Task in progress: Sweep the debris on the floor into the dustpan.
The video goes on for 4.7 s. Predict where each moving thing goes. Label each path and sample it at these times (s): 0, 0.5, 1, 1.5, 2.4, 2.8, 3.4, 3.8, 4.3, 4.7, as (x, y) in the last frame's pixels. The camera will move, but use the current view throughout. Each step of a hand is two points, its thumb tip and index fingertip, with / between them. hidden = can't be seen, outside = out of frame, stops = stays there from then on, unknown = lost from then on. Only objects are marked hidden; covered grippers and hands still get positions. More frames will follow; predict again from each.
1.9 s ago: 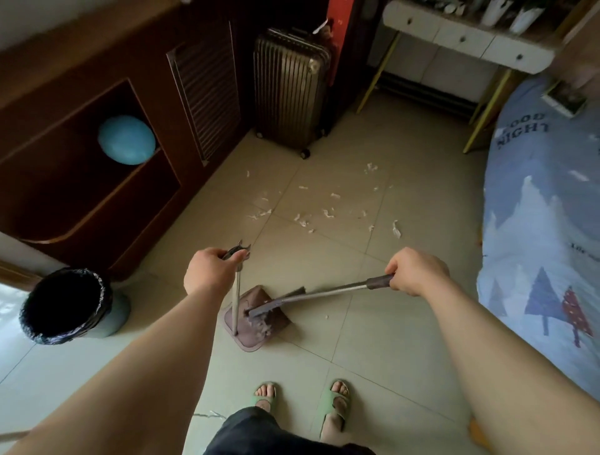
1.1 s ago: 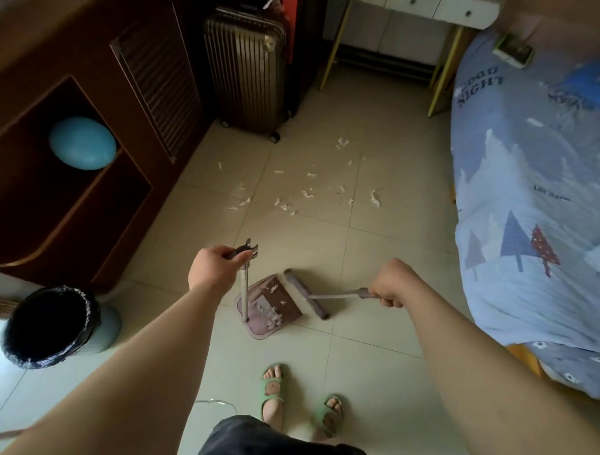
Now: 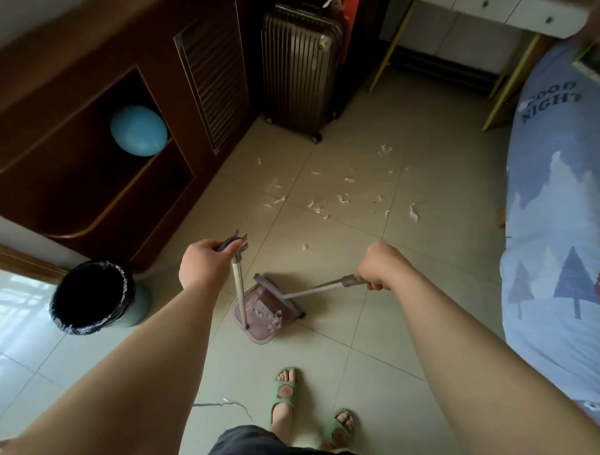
mauve long-handled dustpan: (262, 311) (276, 276) (311, 254) (344, 228) (361, 222) (339, 238) (257, 292) (216, 325) (208, 335) (195, 327)
small broom with metal handle: (288, 296) (333, 236) (336, 242) (380, 204) (380, 211) (371, 200) (319, 238) (277, 262) (235, 305) (244, 251)
left hand: (240, 237)/(236, 245) (255, 218)/(249, 227) (280, 187)/(277, 198) (311, 170)/(308, 181) (331, 169)/(324, 182) (303, 175)/(297, 189) (196, 227)/(190, 240) (165, 269)/(161, 280) (149, 272)/(146, 284) (116, 277)/(119, 291)
right hand: (357, 280)/(368, 285) (393, 242)/(399, 243) (382, 222)/(405, 219) (429, 183)/(448, 176) (437, 181)/(451, 174) (427, 178)/(443, 167) (353, 235)/(355, 235) (321, 253)/(322, 255) (289, 258)/(314, 246) (293, 235)/(301, 230)

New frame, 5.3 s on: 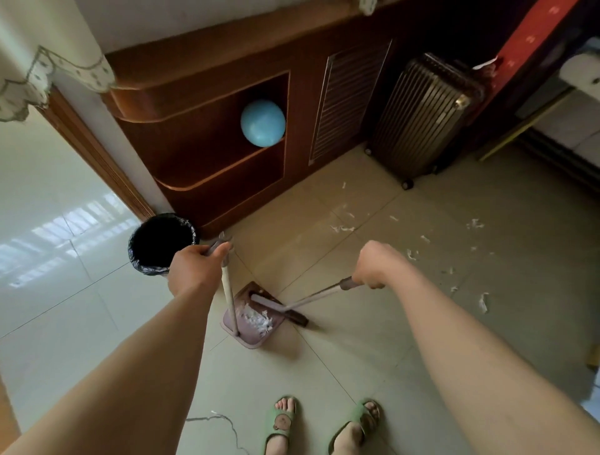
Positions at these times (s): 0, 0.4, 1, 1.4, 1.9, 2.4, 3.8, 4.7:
mauve long-handled dustpan: (252, 315) (264, 313) (374, 298) (459, 312) (515, 309) (524, 307) (544, 235) outside
small broom with metal handle: (286, 308) (303, 296) (439, 304) (534, 320) (582, 327) (559, 315) (568, 245) outside
left hand: (226, 238)/(217, 247) (259, 233)/(250, 241) (384, 226)/(370, 236) (464, 238)/(454, 249) (519, 249)/(509, 257) (538, 244)/(518, 248) (569, 190)/(554, 195) outside
right hand: (343, 281)/(368, 281) (370, 279)/(403, 279) (527, 310)/(545, 318) outside outside outside outside outside

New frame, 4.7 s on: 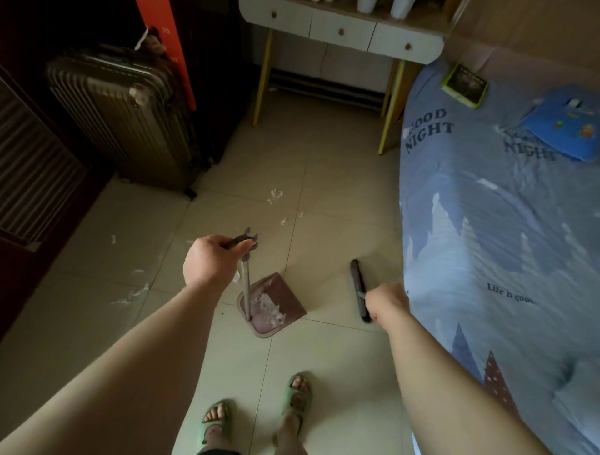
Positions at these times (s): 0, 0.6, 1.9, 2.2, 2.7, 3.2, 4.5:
mauve long-handled dustpan: (270, 305) (292, 291) (325, 241) (315, 212) (288, 187) (291, 171) (255, 240)
small broom with metal handle: (361, 292) (335, 249) (399, 213) (391, 213) (322, 179) (362, 159) (268, 199)
left hand: (249, 237)/(243, 247) (283, 225)/(277, 235) (314, 178)/(309, 192) (307, 157)/(302, 169) (286, 129)/(280, 143) (279, 120)/(276, 133) (185, 187)/(183, 206)
right hand: (376, 302)/(378, 302) (390, 273)/(396, 274) (424, 238)/(424, 240) (405, 218)/(410, 221) (341, 187)/(344, 191) (389, 172)/(393, 175) (300, 206)/(299, 206)

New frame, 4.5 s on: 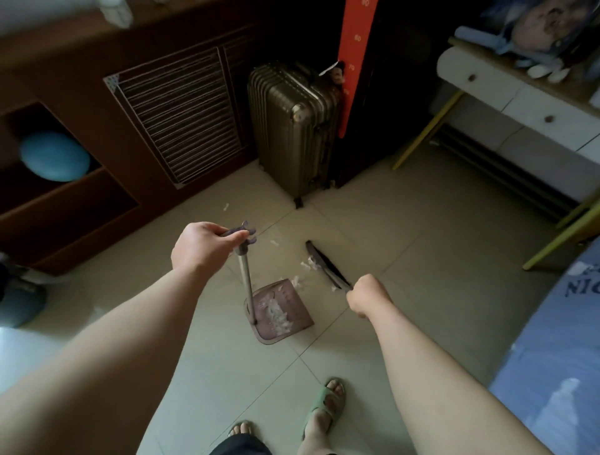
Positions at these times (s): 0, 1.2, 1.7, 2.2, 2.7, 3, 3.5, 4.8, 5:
mauve long-handled dustpan: (277, 311) (107, 402) (119, 392) (108, 370) (117, 378) (116, 384) (123, 388) outside outside
small broom with metal handle: (329, 268) (208, 363) (181, 331) (193, 301) (153, 356) (164, 330) (174, 350) (197, 403) (150, 436)
left hand: (248, 227)/(237, 243) (109, 309)/(96, 324) (90, 302)/(85, 317) (88, 288)/(78, 308) (96, 290)/(98, 306) (88, 309)/(91, 329) (87, 333)/(93, 351) outside outside
right hand: (356, 297)/(356, 296) (243, 361)/(235, 368) (262, 333)/(252, 334) (242, 318)/(239, 322) (207, 331)/(237, 320) (228, 322)/(243, 323) (230, 364)/(235, 363) (247, 415)/(257, 404) (213, 448)/outside

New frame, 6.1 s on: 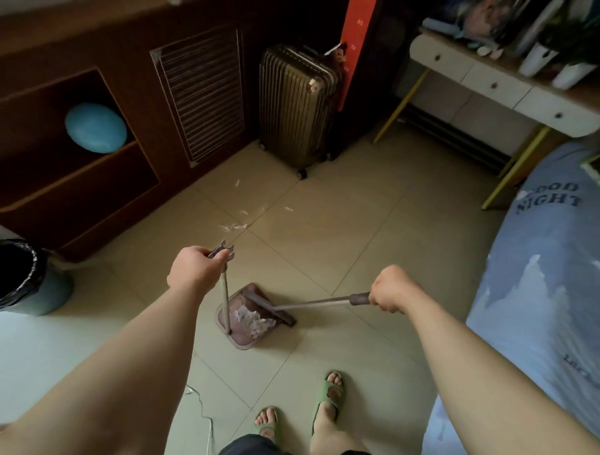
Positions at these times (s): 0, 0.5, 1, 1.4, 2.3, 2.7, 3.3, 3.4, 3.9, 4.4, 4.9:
mauve long-handled dustpan: (247, 316) (319, 270) (377, 245) (377, 231) (320, 156) (295, 146) (274, 149) (272, 153) (245, 140) (199, 122) (171, 132)
small broom with metal handle: (277, 308) (385, 256) (441, 249) (399, 214) (353, 151) (313, 129) (298, 130) (293, 131) (278, 105) (235, 106) (204, 123)
left hand: (227, 248)/(223, 268) (306, 214)/(301, 232) (349, 190)/(348, 206) (361, 177)/(358, 192) (308, 113)/(303, 125) (279, 101)/(273, 113) (229, 99)/(224, 116) (226, 100)/(219, 117) (195, 82)/(188, 99) (156, 73)/(152, 88) (127, 75)/(122, 92)
right hand: (365, 302)/(374, 302) (443, 273)/(443, 273) (460, 258)/(457, 260) (445, 230)/(450, 228) (373, 168)/(373, 162) (356, 139)/(353, 138) (318, 138)/(316, 141) (318, 134)/(315, 136) (299, 110)/(301, 111) (249, 121)/(251, 122) (242, 129)/(243, 133)

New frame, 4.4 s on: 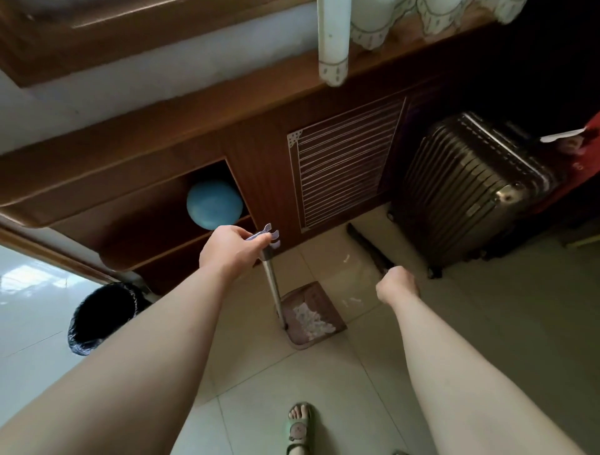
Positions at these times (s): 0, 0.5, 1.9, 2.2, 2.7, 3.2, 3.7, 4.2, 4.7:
mauve long-handled dustpan: (308, 315) (261, 333) outside outside outside outside outside outside outside
small broom with metal handle: (372, 252) (319, 280) (353, 347) (282, 390) (273, 384) (192, 441) outside (169, 441) outside
left hand: (269, 229)/(259, 244) (228, 235)/(217, 254) (191, 346)/(178, 358) (158, 354)/(148, 362) (94, 371)/(84, 387) (92, 386)/(86, 401) (74, 405)/(63, 421) (69, 411)/(53, 442) (85, 409)/(72, 441)
right hand: (389, 288)/(390, 282) (373, 315)/(373, 313) (394, 390)/(400, 387) (331, 438)/(334, 440) (318, 434)/(330, 430) outside outside outside outside

